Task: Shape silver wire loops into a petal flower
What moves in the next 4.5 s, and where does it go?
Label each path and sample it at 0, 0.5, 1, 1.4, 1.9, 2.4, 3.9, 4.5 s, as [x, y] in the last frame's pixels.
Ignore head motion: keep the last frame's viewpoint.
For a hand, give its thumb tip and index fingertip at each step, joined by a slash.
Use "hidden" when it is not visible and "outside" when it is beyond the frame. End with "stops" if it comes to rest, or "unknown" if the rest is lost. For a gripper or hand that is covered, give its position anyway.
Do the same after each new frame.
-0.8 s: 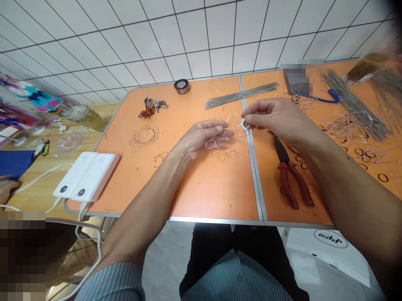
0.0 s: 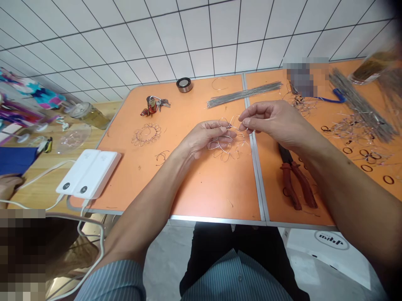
silver wire petal flower: [227, 140] [227, 138] [227, 138] [227, 137] [228, 135] [228, 135] [225, 129] [225, 129]
left hand: [230, 127]/[229, 127] [227, 125]/[227, 125] [227, 126]/[226, 124] [227, 125]/[227, 124] [226, 125]/[228, 123] [223, 124]/[226, 121] [216, 117]/[221, 113] [214, 116]/[220, 112]
right hand: [234, 124]/[241, 122] [239, 127]/[238, 127] [239, 134]/[233, 135] [240, 132]/[236, 133] [242, 129]/[238, 130] [243, 127]/[239, 127] [244, 127]/[241, 127] [246, 124]/[243, 125]

